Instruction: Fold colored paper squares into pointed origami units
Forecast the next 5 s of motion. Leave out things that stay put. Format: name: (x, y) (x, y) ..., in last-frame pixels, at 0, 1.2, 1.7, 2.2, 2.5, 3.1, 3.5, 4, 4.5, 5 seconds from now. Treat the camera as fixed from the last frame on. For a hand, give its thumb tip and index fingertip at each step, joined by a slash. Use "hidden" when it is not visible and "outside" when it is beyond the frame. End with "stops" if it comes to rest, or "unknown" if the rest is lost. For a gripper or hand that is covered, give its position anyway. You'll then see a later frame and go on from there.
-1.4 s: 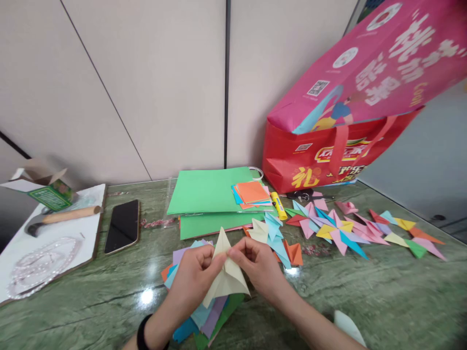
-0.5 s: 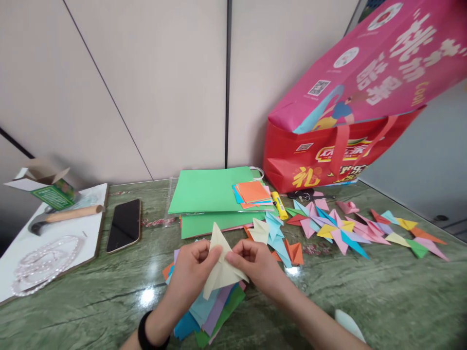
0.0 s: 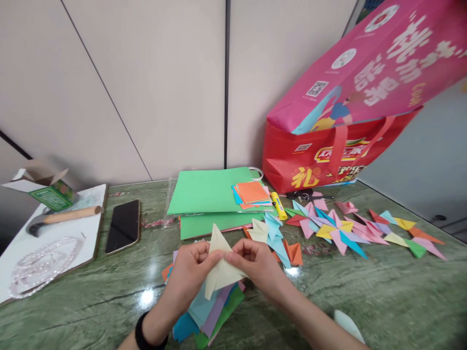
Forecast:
pale yellow folded origami paper: (220, 265) (211, 255) (220, 267) (220, 270) (221, 266) (227, 242) (226, 242) (228, 241) (229, 240) (227, 247)
left hand: (228, 251)/(219, 265) (216, 240)/(212, 250) (228, 253)/(229, 255) (232, 259)/(228, 269) (230, 260)/(225, 267) (229, 255)/(229, 241) (226, 255)/(224, 242) (227, 253)/(223, 240) (225, 250)/(225, 240) (235, 260)/(235, 258)
right hand: (224, 253)/(234, 261) (224, 252)/(233, 265) (230, 253)/(227, 251) (229, 262)/(228, 265) (229, 261)/(230, 263) (233, 249)/(233, 240) (233, 251)/(230, 245) (231, 252)/(229, 243) (231, 247)/(230, 246) (226, 255)/(228, 254)

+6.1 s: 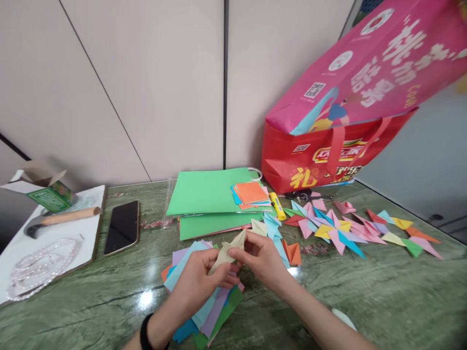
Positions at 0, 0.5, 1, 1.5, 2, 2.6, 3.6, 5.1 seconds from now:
pale yellow folded origami paper: (228, 253) (232, 255) (227, 264) (221, 268) (227, 255) (227, 267) (222, 252) (225, 264)
left hand: (245, 265)/(240, 269) (238, 281)/(250, 262) (230, 256)/(230, 271) (228, 253)/(227, 269) (234, 261)/(235, 251) (227, 256)/(219, 248) (216, 252)/(217, 249) (220, 252)/(220, 238)
right hand: (227, 252)/(236, 254) (232, 251)/(240, 252) (224, 269)/(230, 257) (229, 268)/(233, 258) (233, 243)/(231, 247) (228, 274)/(222, 246) (225, 255)/(230, 256) (229, 252)/(230, 256)

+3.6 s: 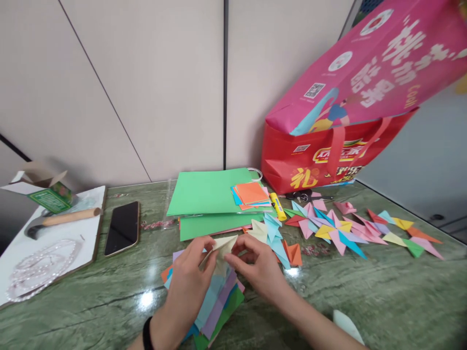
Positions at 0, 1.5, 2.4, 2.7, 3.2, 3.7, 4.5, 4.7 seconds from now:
pale yellow folded origami paper: (223, 253) (225, 265) (224, 263) (223, 265) (221, 266) (227, 274) (224, 274) (223, 276)
left hand: (216, 253)/(217, 250) (220, 253)/(220, 239) (223, 256)/(226, 250) (226, 257)/(226, 248) (225, 255)/(224, 252) (226, 254)/(227, 252) stops
right hand: (225, 256)/(230, 256) (229, 253)/(230, 256) (228, 253)/(226, 256) (228, 254)/(224, 257) (226, 257)/(223, 262) (228, 254)/(228, 255) (226, 258)/(228, 263) (226, 261)/(228, 266)

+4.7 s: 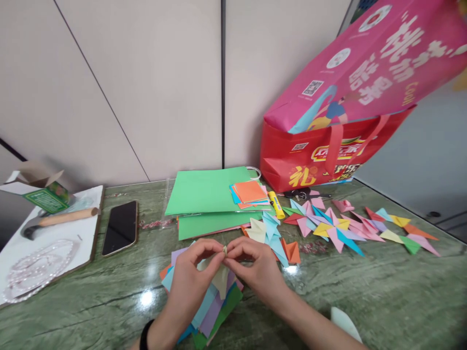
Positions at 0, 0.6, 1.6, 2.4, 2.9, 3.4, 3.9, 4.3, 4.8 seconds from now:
pale yellow folded origami paper: (221, 275) (221, 264) (220, 267) (221, 272) (222, 276) (223, 279) (220, 273) (221, 275) (224, 274)
left hand: (224, 254)/(226, 254) (223, 258)/(229, 259) (225, 257)/(227, 255) (224, 258)/(228, 264) (225, 259)/(227, 270) (231, 262)/(230, 274) (227, 251)/(227, 259) (234, 258)/(225, 263) (229, 256)/(232, 264)
right hand: (224, 260)/(226, 265) (225, 260)/(227, 265) (232, 252)/(231, 241) (228, 255)/(229, 257) (229, 254)/(230, 256) (227, 255)/(230, 250) (229, 248)/(222, 238) (227, 257)/(232, 250) (229, 250)/(233, 246)

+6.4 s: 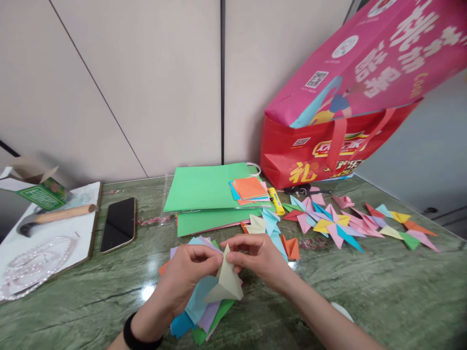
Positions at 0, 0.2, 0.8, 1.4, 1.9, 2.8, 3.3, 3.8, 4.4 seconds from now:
pale yellow folded origami paper: (226, 278) (227, 275) (224, 255) (219, 267) (221, 268) (223, 272) (226, 272) (225, 280) (227, 275)
left hand: (229, 260)/(227, 271) (227, 257)/(228, 269) (226, 257)/(229, 263) (227, 253)/(228, 261) (224, 256)/(226, 264) (228, 256)/(227, 267) stops
right hand: (225, 258)/(221, 250) (226, 254)/(224, 251) (225, 257)/(233, 249) (223, 263)/(230, 254) (224, 257)/(228, 252) (225, 261)/(227, 259) (229, 251)/(232, 250) stops

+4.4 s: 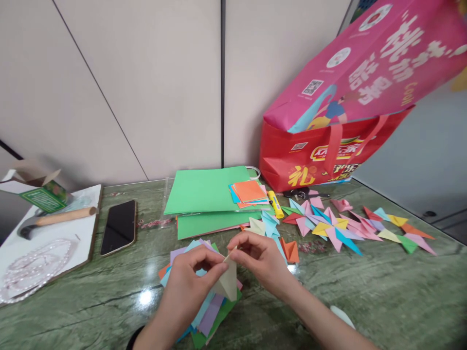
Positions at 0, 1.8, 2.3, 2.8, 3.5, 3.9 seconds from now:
pale yellow folded origami paper: (227, 277) (210, 255) (206, 258) (218, 264) (220, 272) (217, 274)

